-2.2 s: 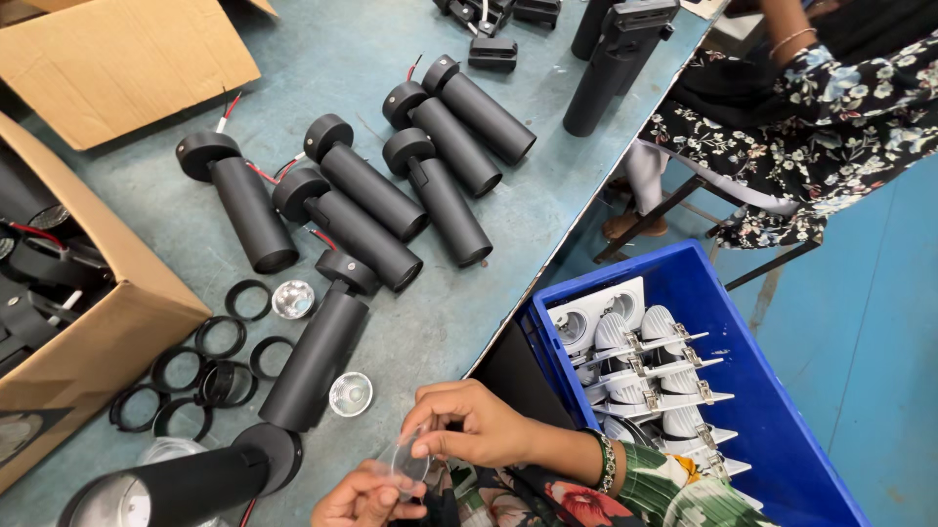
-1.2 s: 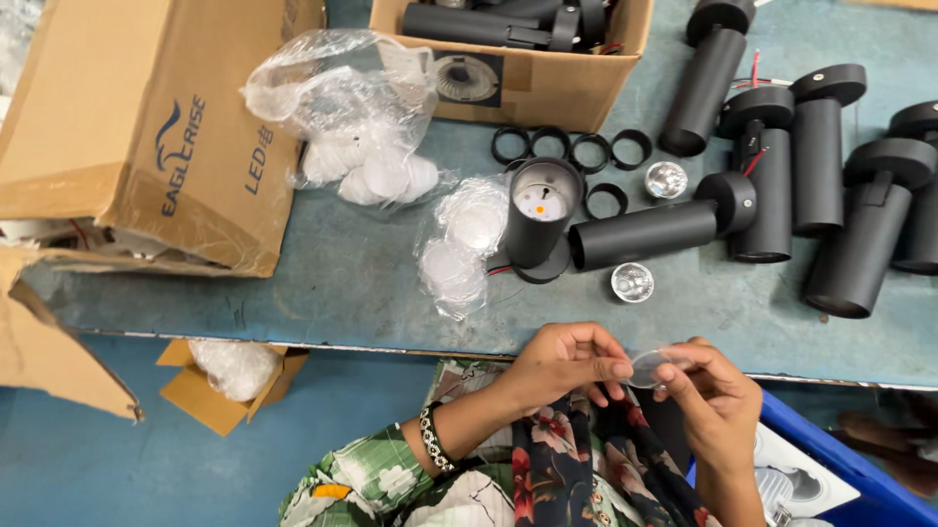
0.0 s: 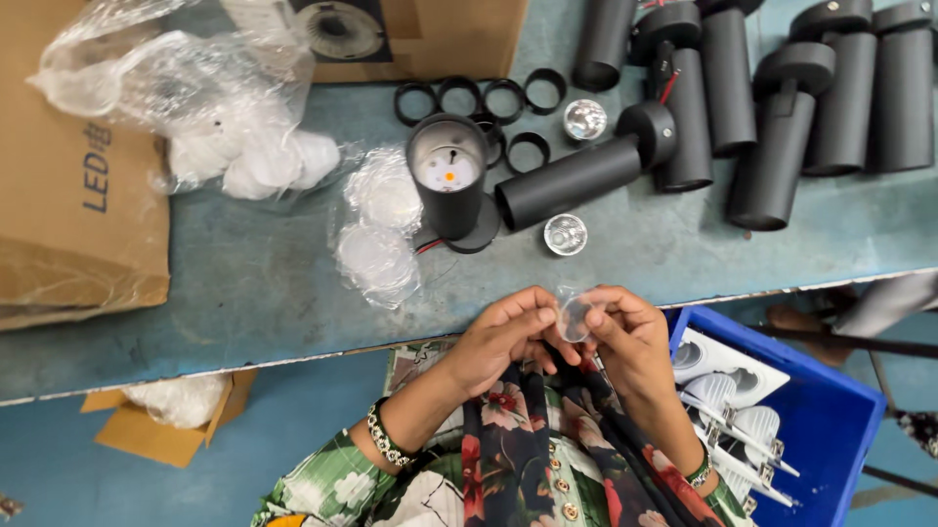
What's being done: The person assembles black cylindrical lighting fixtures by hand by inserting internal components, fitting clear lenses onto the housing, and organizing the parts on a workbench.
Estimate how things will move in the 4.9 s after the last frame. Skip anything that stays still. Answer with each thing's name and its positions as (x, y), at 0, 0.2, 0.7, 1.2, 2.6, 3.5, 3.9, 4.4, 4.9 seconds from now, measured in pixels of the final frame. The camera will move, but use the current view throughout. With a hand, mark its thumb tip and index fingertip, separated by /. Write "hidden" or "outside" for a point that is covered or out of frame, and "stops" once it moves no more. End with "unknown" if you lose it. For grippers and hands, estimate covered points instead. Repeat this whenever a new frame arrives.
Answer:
clear round lens: (575, 319) (577, 310) (577, 310) (580, 306) (583, 300) (571, 311) (593, 307) (576, 308) (569, 318)
thin clear protective film: hidden hidden (571, 298) (583, 309) (585, 297) (598, 311) (608, 305) (585, 305) (581, 312)
left hand: (546, 310)/(562, 320) (539, 311)/(553, 302) (550, 313)/(556, 313) (558, 323)/(564, 317) (578, 325)/(584, 281) (566, 326)/(584, 288) (578, 333)/(590, 288) (559, 318)/(591, 282) (562, 304)/(576, 299)
right hand: (593, 313)/(585, 299) (596, 311)/(593, 296) (586, 317)/(583, 283) (592, 313)/(590, 285) (591, 333)/(591, 321) (618, 307)/(622, 310) (591, 323)/(613, 273) (605, 303)/(603, 297) (591, 309)/(581, 306)

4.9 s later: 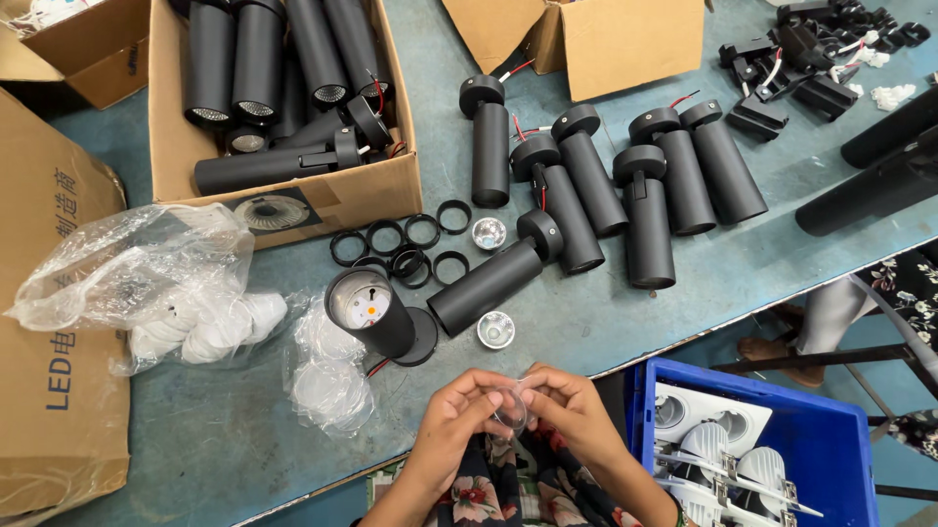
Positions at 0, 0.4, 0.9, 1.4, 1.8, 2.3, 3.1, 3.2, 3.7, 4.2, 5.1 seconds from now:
clear round lens: (509, 407) (513, 401) (514, 400) (471, 375) (445, 376) (452, 364) (502, 379) (503, 381) (501, 389) (498, 395) (501, 396)
silver reflector cup: (495, 329) (495, 329) (495, 329) (495, 329) (495, 329) (495, 335) (500, 379) (501, 381) (498, 389) stops
thin clear protective film: (517, 398) (516, 392) (530, 391) (625, 350) hidden hidden (549, 387) (548, 388) (544, 396) (544, 401) hidden
left hand: (497, 396)/(510, 387) (507, 396)/(514, 375) (502, 410)/(510, 368) (448, 379)/(482, 346) (442, 385)/(454, 338) (458, 384)/(452, 342) (512, 402)/(500, 361) (513, 406)/(501, 366) (513, 412)/(498, 370) (506, 421)/(495, 371) (508, 420)/(498, 376)
right hand: (527, 393)/(518, 392) (527, 392)/(522, 392) (539, 381)/(534, 381) (615, 356)/(623, 347) (526, 376)/(529, 344) (491, 355)/(501, 318) (513, 400)/(518, 364) (515, 403)/(518, 365) (517, 406)/(509, 369) (516, 412)/(505, 374) (499, 397)/(485, 379)

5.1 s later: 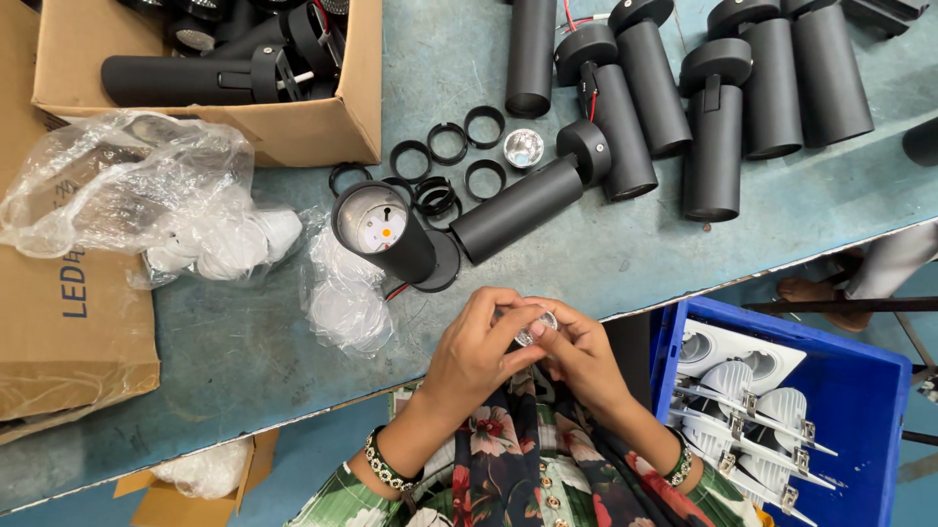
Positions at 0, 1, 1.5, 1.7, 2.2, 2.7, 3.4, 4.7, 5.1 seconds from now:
left hand: (544, 352)/(538, 307) (530, 332)/(530, 302) (532, 336)/(526, 303) (519, 327)/(517, 298) (520, 319)/(525, 300) (519, 317)/(524, 302) (521, 316)/(528, 294) (528, 322)/(532, 294) (528, 321)/(533, 296)
right hand: (533, 326)/(518, 305) (552, 325)/(535, 301) (549, 319)/(536, 315) (546, 313)/(526, 299) (556, 315)/(534, 297) (557, 303)/(534, 303) (551, 320)/(538, 287) (548, 313)/(534, 290) (544, 314)/(532, 291)

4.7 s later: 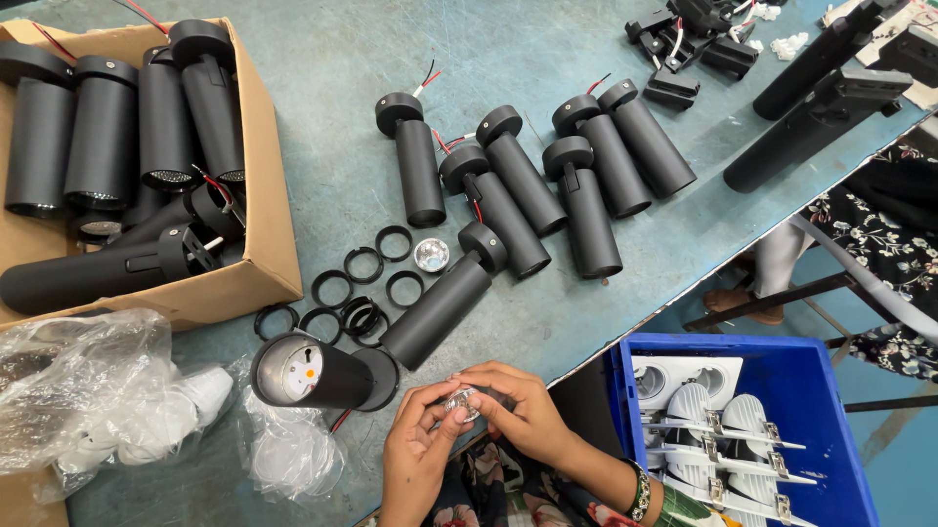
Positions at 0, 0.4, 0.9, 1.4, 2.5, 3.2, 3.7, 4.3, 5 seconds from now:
clear round lens: (463, 403) (462, 403) (459, 401) (510, 336) (512, 334) (511, 337) hidden hidden hidden
silver reflector cup: (463, 404) (462, 405) (460, 403) (506, 338) (509, 335) (508, 336) (509, 337) (529, 302) (526, 308)
thin clear protective film: hidden hidden hidden (531, 365) (533, 359) (529, 359) (524, 354) (540, 337) (537, 337)
large clear plastic bag of white discs: (103, 398) (103, 398) (103, 398) (103, 398) outside (346, 134) (350, 181) (339, 195) (339, 190)
left hand: (461, 412)/(459, 384) (460, 412)/(459, 386) (457, 410)/(454, 386) (169, 512)/(46, 512) outside (322, 94)/(304, 32) (341, 166)/(342, 116) (343, 205)/(340, 177) (336, 202)/(334, 193)
right hand: (474, 399)/(458, 381) (472, 400)/(456, 382) (471, 393)/(456, 379) (517, 324)/(497, 319) (523, 322)/(502, 316) (521, 321)/(501, 315) (528, 320)/(505, 317) (544, 298)/(526, 286) (544, 299)/(525, 290)

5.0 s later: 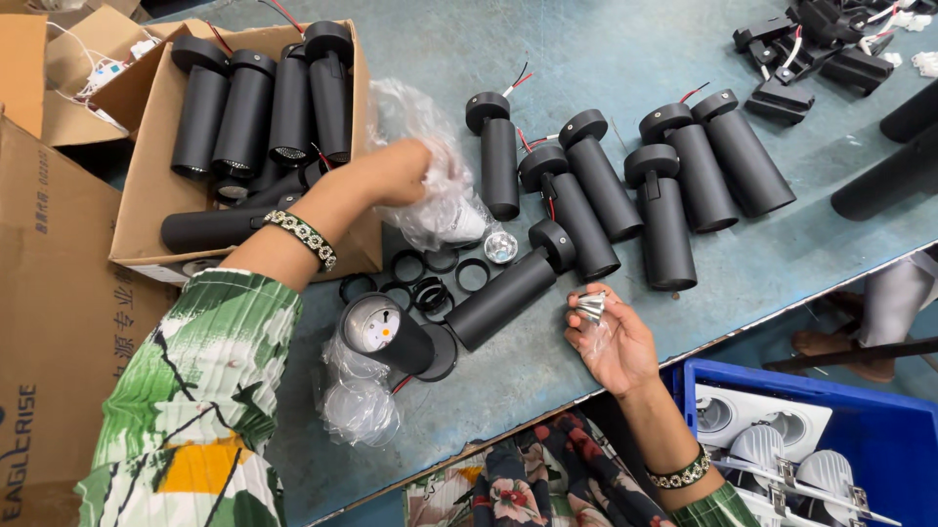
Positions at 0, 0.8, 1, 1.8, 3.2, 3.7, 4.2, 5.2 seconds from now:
silver reflector cup: (591, 306) (593, 307) (583, 304) (588, 328) (571, 357) (565, 356) (571, 353) (576, 339)
thin clear protective film: (598, 337) (598, 340) (590, 340) hidden (592, 381) hidden hidden hidden
large clear plastic bag of white discs: (428, 176) (426, 193) (416, 184) (405, 171) (405, 171) (405, 171) (405, 171) (426, 169)
white round disc: hidden hidden hidden (554, 350) (548, 322) (540, 328) (537, 342) hidden
left hand: (424, 187)/(423, 178) (408, 209)/(422, 201) (420, 194)/(432, 189) (554, 328)/(553, 311) (530, 294)/(538, 288) (526, 319)/(528, 303) (518, 344)/(512, 325) (423, 163)/(439, 153)
right hand: (610, 300)/(592, 289) (610, 300)/(592, 289) (599, 300)/(583, 287) (594, 303)/(577, 312) (568, 326)/(543, 320) (552, 336)/(540, 324) (551, 354)/(537, 335) (582, 312)/(553, 311)

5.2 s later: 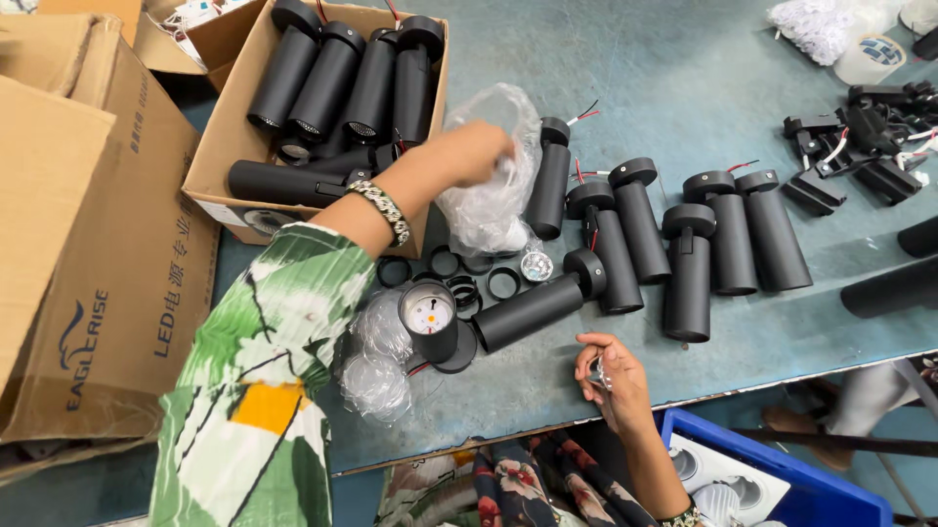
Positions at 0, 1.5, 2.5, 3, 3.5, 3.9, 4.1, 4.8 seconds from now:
crumpled white wrapper pieces: hidden (467, 157) (478, 171) (458, 142) (467, 69) (498, 108) (427, 137) hidden
left hand: (486, 170)/(503, 164) (456, 159)/(433, 168) (474, 159)/(455, 154) (446, 124)/(452, 114) (441, 41)/(446, 39) (475, 68)/(484, 65) (419, 97)/(435, 95) (475, 143)/(487, 150)

